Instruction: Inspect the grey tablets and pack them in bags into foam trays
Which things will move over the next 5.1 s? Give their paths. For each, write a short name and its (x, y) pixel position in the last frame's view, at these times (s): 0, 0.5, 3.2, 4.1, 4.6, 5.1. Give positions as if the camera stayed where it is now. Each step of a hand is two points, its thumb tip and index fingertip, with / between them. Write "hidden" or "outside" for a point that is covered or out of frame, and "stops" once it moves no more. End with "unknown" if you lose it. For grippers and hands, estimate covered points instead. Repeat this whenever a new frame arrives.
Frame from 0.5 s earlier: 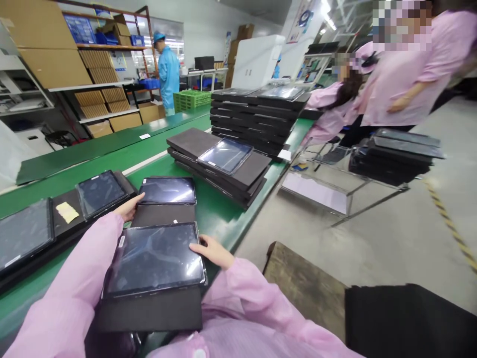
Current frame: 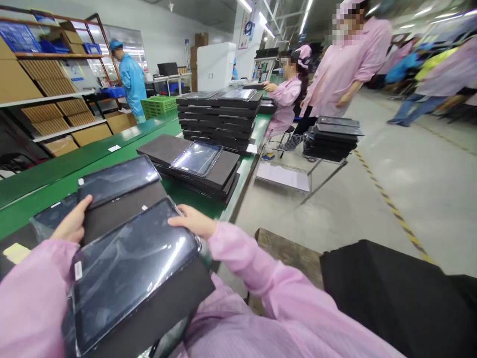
grey tablet in clear wrap: (133, 271) (192, 155) (196, 162) stops
grey tablet in clear wrap: (119, 180) (142, 135) (165, 145) stops
black foam tray: (125, 214) (165, 145) (183, 150) stops
black foam tray: hidden (159, 279) (159, 279) (103, 303) (101, 293) (101, 293)
grey tablet in clear wrap: hidden hidden outside (71, 332) (71, 324) (71, 324)
grey tablet in clear wrap: hidden (149, 280) (149, 280) (141, 252) (135, 252) (135, 252)
clear plastic film with label: hidden hidden outside (82, 326) (85, 323) (81, 320)
clear plastic film with label: hidden (149, 280) (149, 280) (141, 252) (134, 252) (134, 252)
left hand: (97, 198)/(105, 204) (138, 144)/(144, 142) (92, 315)/(91, 290) outside outside outside
right hand: (166, 221)/(167, 215) (198, 129)/(199, 129) (133, 254)/(127, 237) (157, 233)/(161, 217) (136, 245)/(136, 223) (120, 300)/(115, 303)

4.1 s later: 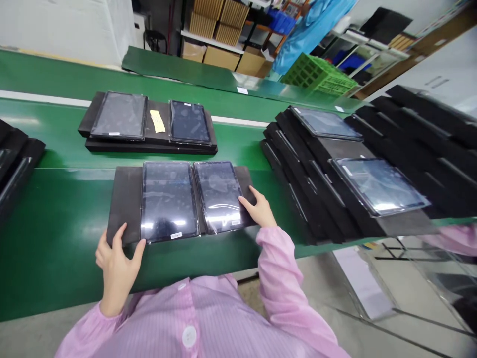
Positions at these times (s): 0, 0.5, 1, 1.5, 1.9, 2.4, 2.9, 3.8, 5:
clear plastic film with label: (169, 201) (169, 200) (170, 197) (166, 197) (108, 244) (157, 197) (181, 194) stops
left hand: (140, 237)/(125, 224) (151, 243)/(156, 235) (146, 233)/(148, 233) (140, 250)/(148, 247) (147, 254)/(154, 242) (154, 234)/(155, 234) (219, 234)/(221, 220) (212, 225)/(207, 228) (216, 235)/(220, 234)
right hand: (239, 195)/(248, 186) (228, 190)/(237, 173) (201, 215)/(195, 212) (186, 197)/(189, 181) (161, 252)/(129, 247) (192, 206)/(187, 183) (251, 207)/(245, 201) (270, 204)/(258, 199) (260, 204)/(258, 189)

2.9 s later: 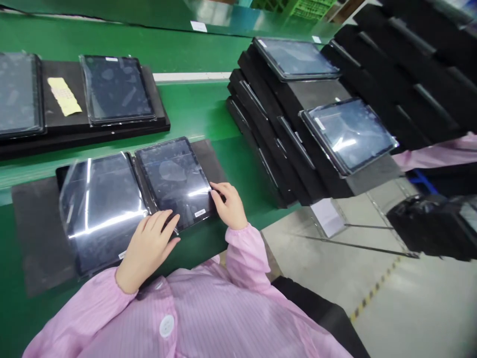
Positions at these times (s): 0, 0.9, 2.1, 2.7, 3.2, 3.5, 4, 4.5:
grey tablet in clear wrap: (103, 212) (103, 212) (103, 212) (111, 210) (91, 223) (112, 217) (102, 163) (88, 191)
grey tablet in clear wrap: (175, 183) (175, 183) (175, 183) (178, 189) (138, 209) (116, 206) (112, 174) (106, 204)
clear plastic film with label: (104, 211) (104, 211) (104, 211) (109, 212) (82, 225) hidden hidden hidden
clear plastic film with label: (175, 183) (167, 180) (178, 182) (178, 187) (140, 208) (115, 207) (112, 174) (108, 211)
left hand: (178, 233)/(178, 217) (165, 227)/(161, 232) (171, 239)/(177, 235) (104, 228)/(69, 228) (79, 227)/(77, 218) (84, 225)/(97, 214) (100, 216)/(90, 201) unknown
right hand: (213, 190)/(208, 184) (232, 182)/(221, 178) (215, 190)/(214, 170) (207, 203)/(208, 202) (175, 221)/(182, 229) (148, 218)/(161, 226) (131, 181)/(137, 156) (101, 238)/(151, 187)

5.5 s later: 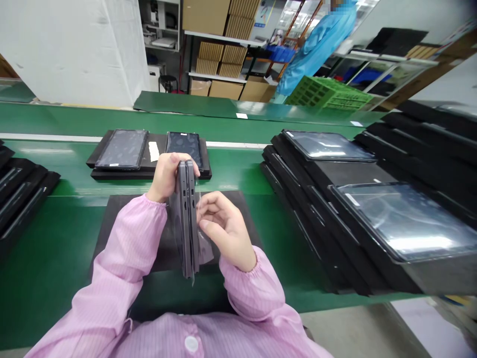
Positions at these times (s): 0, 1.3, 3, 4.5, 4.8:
grey tablet in clear wrap: (191, 217) (196, 224) (234, 198) (201, 204) (195, 200)
grey tablet in clear wrap: (182, 219) (186, 225) (219, 198) (188, 208) (183, 206)
clear plastic film with label: (177, 219) (182, 225) (219, 197) (185, 209) (182, 206)
left hand: (173, 147)/(198, 177) (181, 156)/(199, 184) (225, 143)/(218, 168) (175, 139)/(176, 163) (170, 135)/(170, 161)
right hand: (198, 224)/(199, 211) (195, 236)/(200, 207) (245, 202)/(238, 188) (183, 267)/(195, 228) (201, 257)/(205, 226)

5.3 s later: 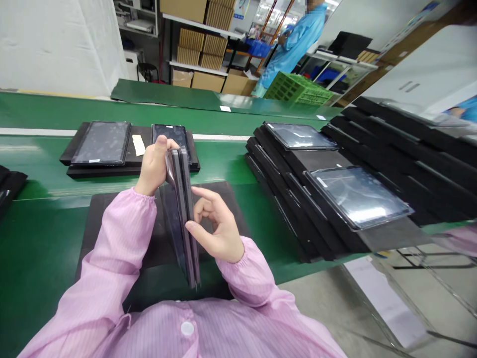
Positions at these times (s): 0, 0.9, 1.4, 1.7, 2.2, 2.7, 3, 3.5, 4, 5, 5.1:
grey tablet in clear wrap: (188, 217) (191, 227) (194, 228) (196, 229) (171, 204) (179, 202) (182, 206) (185, 207) (204, 178) (218, 164) (219, 163)
grey tablet in clear wrap: (177, 219) (181, 228) (184, 229) (184, 229) (162, 205) (170, 204) (174, 206) (176, 209) (191, 184) (204, 171) (205, 170)
clear plastic film with label: (174, 219) (178, 228) (181, 229) (181, 230) hidden hidden hidden hidden (190, 184) (204, 171) (205, 170)
left hand: (158, 131)/(179, 160) (170, 138)/(199, 160) (170, 141)/(200, 156) (163, 148)/(178, 165) (137, 119)/(171, 165) (146, 120)/(174, 164) (150, 121)/(177, 166) (162, 121)/(178, 168) (167, 123)/(166, 160) (195, 120)/(187, 147) (195, 120)/(187, 147)
right hand: (186, 222)/(190, 188) (186, 219)/(191, 179) (176, 225)/(188, 173) (181, 226)/(190, 173) (165, 273)/(170, 185) (178, 247)/(177, 180) (186, 240)/(179, 183) (193, 236)/(181, 186) (218, 197)/(198, 180) (235, 170)/(217, 167) (235, 171)/(217, 167)

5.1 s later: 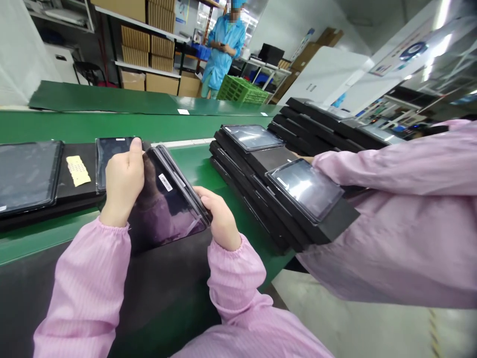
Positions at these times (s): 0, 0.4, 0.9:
right hand: (199, 195)/(177, 195) (197, 196)/(182, 199) (195, 198)/(186, 202)

